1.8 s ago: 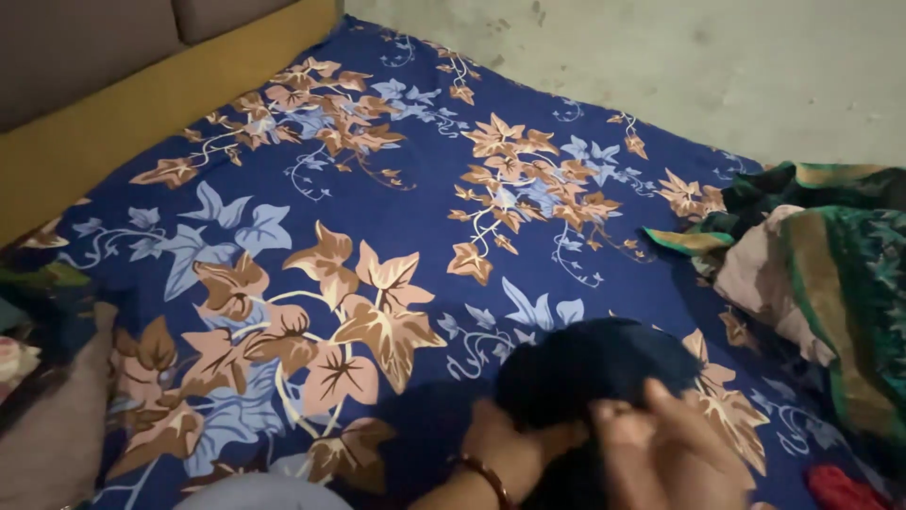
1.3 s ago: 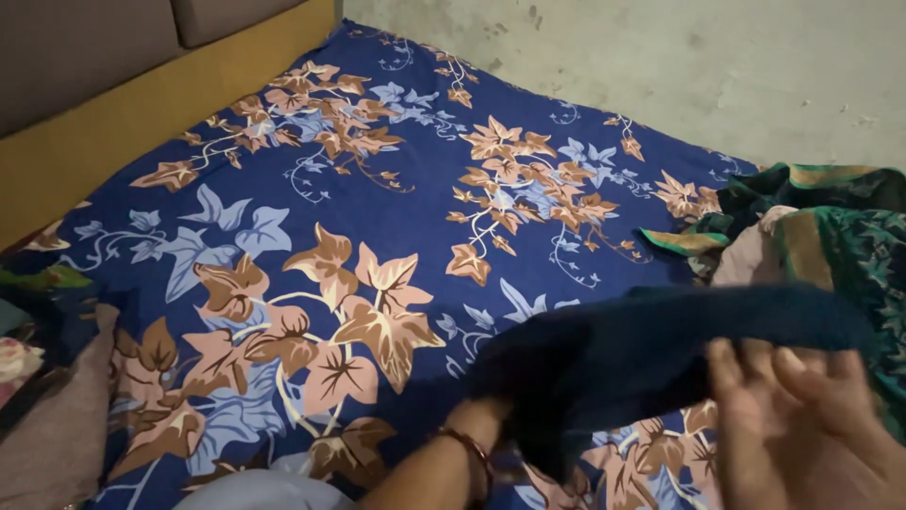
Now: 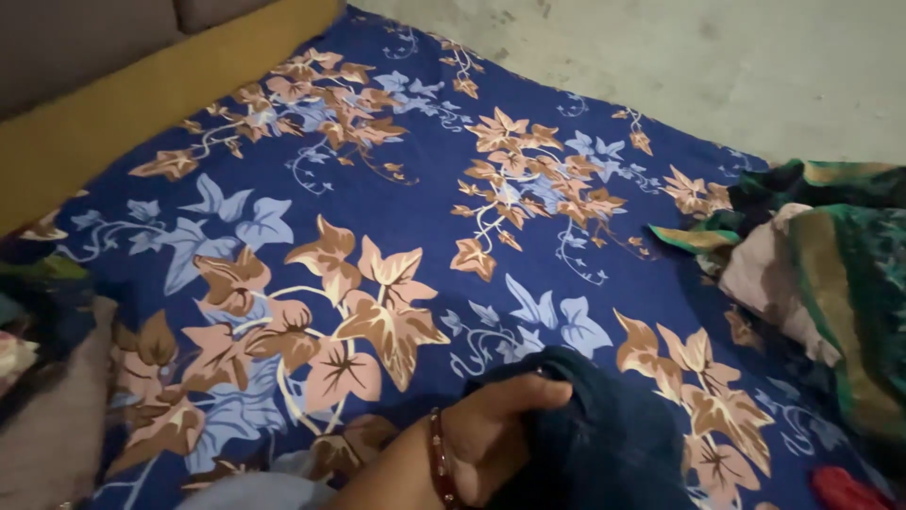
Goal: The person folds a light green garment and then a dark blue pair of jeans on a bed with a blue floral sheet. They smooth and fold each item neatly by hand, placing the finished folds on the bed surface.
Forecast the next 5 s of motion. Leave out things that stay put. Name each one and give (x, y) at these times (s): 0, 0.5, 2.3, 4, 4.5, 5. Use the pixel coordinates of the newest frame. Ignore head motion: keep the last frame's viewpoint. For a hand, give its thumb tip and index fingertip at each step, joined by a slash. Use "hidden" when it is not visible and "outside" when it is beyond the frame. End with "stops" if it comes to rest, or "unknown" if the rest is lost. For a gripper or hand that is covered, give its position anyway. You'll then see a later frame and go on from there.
dark blue denim jeans: (602, 432) (574, 405) (490, 369) hidden (471, 346) (465, 360)
left hand: (567, 391)/(603, 414) (537, 312)/(593, 347) (417, 370)/(387, 346) unknown

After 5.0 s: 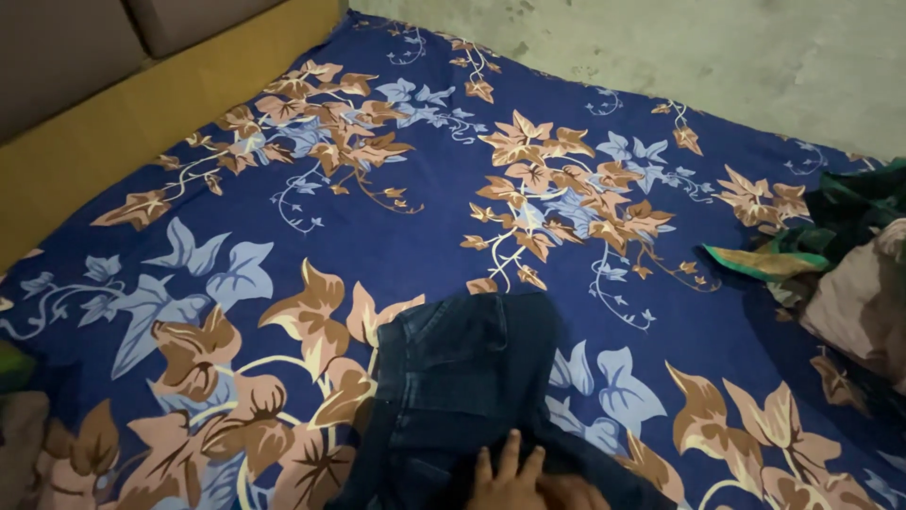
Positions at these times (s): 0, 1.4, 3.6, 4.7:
dark blue denim jeans: (474, 411) (469, 404) (494, 427) (477, 441)
left hand: (544, 499)/(541, 490) (555, 485)/(550, 461) outside/(505, 480) (534, 419)/(535, 429)
right hand: outside/(566, 483) (536, 409)/(558, 378) unknown

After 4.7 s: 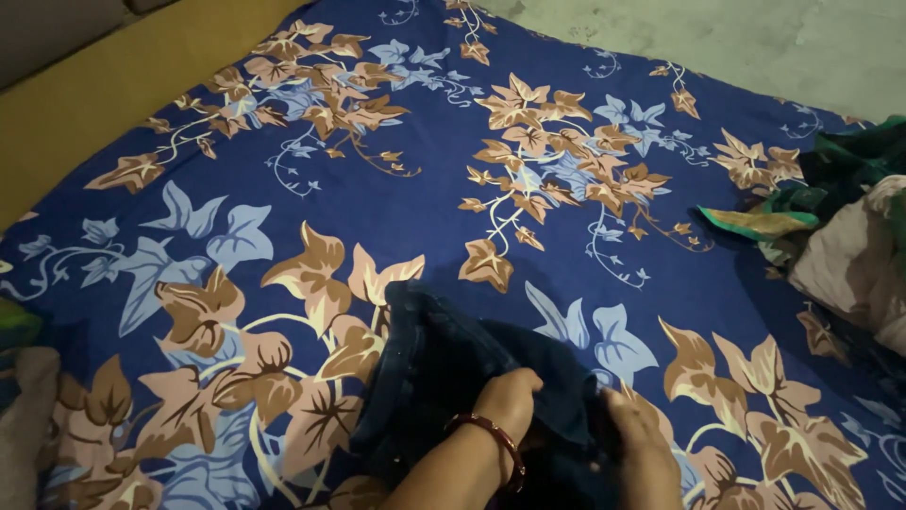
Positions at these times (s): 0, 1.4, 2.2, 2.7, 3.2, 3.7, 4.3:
dark blue denim jeans: (481, 397) (497, 404) (516, 383) stops
left hand: (536, 375)/(536, 385) (510, 355)/(529, 360) (523, 357)/(520, 352) (530, 451)/(504, 371) (509, 488)/(518, 424) (394, 386)/(379, 368) (404, 362)/(394, 359)
right hand: (612, 423)/(611, 396) (654, 443)/(659, 430) (516, 428)/(537, 372) (578, 457)/(624, 406) (514, 479)/(549, 410) (417, 470)/(438, 400) (391, 492)/(409, 421)

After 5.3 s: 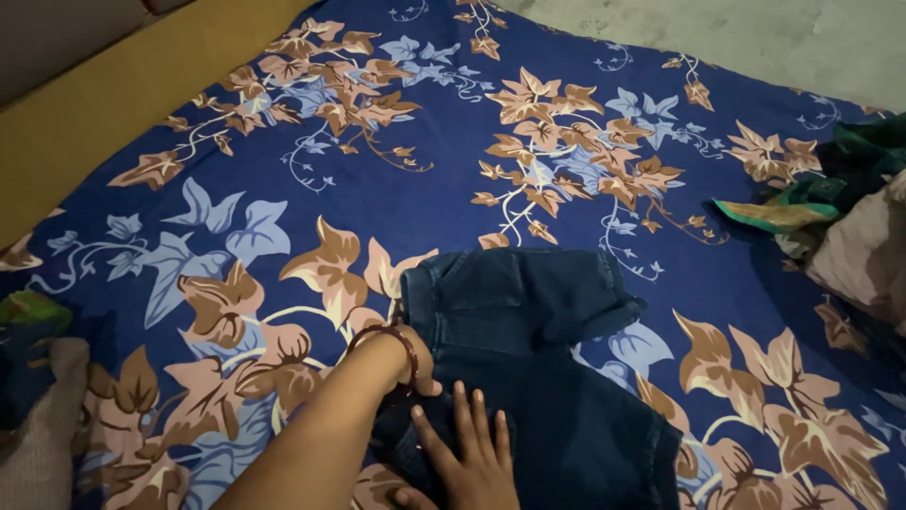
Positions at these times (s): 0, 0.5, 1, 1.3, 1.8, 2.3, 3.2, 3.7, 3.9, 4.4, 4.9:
dark blue denim jeans: (524, 377) (528, 378) (525, 377) (520, 367) (520, 367) (520, 367) (520, 367) (520, 361) (512, 358) (533, 366) (548, 423)
left hand: (434, 394)/(406, 372) (439, 375)/(414, 358) (424, 372)/(408, 353) (435, 355)/(414, 320) (507, 453)/(520, 388) (514, 447)/(522, 385) (513, 409)/(508, 335) (516, 413)/(507, 335) (516, 412)/(506, 335) (451, 277)/(446, 287) (446, 324)/(400, 333)
right hand: (396, 491)/(420, 411) (403, 481)/(433, 401) (497, 437)/(518, 380) (544, 428)/(583, 382) (550, 427)/(587, 385) (565, 366)/(583, 345) (531, 351)/(527, 311) (586, 282)/(607, 241) (580, 282)/(617, 230) (642, 344)/(663, 325) unknown

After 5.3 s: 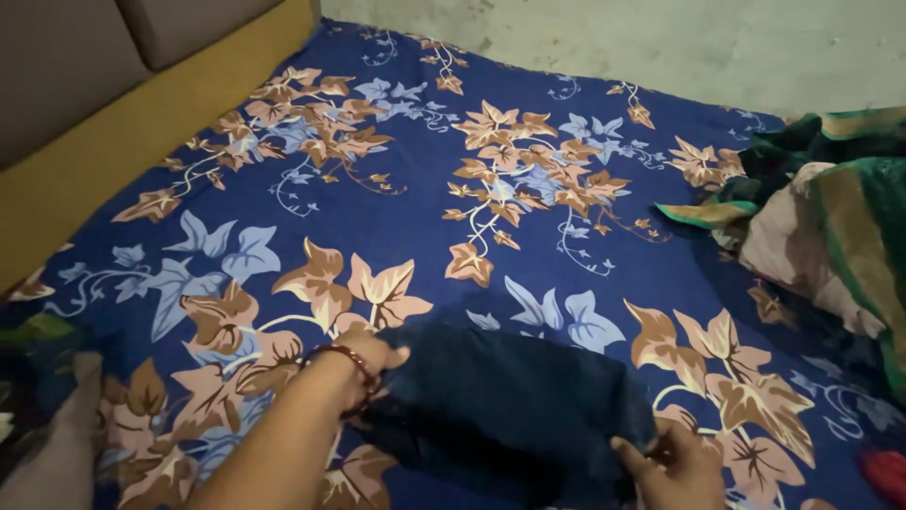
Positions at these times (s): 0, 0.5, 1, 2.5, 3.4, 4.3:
left hand: (405, 348)/(389, 350) (415, 343)/(391, 350) (405, 359)/(403, 336) (544, 349)/(561, 338) (527, 374)/(544, 353) (482, 461)/(520, 380)
right hand: (615, 444)/(636, 435) (616, 454)/(653, 467) (599, 476)/(607, 410) (601, 471)/(624, 422) (572, 431)/(599, 377) (459, 413)/(480, 354)

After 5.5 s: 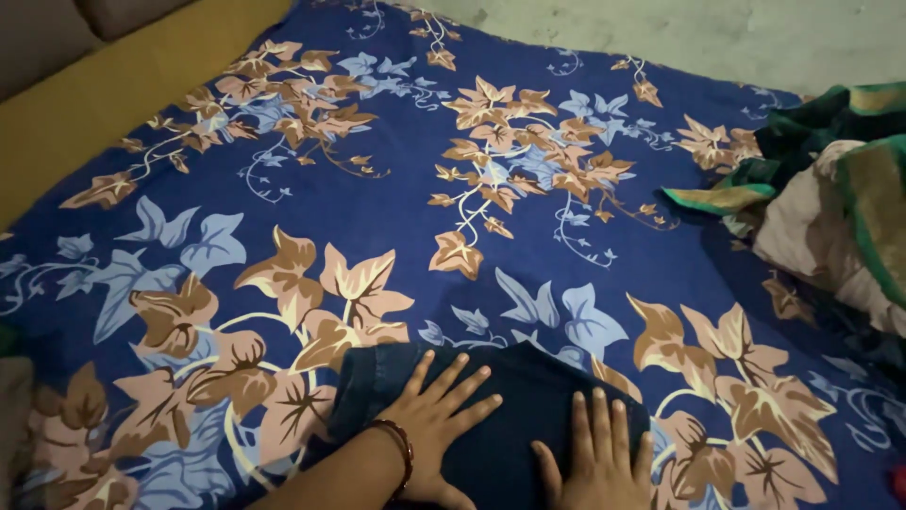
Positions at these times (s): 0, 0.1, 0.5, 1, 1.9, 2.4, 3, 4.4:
dark blue denim jeans: (493, 425) (493, 425) (493, 425) (493, 425) (493, 425) (493, 425) (501, 428) (504, 459)
left hand: outside/(499, 394) outside/(506, 397) (472, 496)/(493, 415) (364, 493)/(396, 358) (422, 505)/(438, 362) (417, 508)/(436, 366) (439, 478)/(436, 356) (365, 397)/(356, 423)
right hand: (539, 444)/(582, 389) (542, 445)/(584, 392) (510, 458)/(539, 411) (506, 454)/(532, 402) (560, 426)/(596, 370) (436, 450)/(468, 381) (595, 479)/(644, 439) (698, 458)/(690, 458)

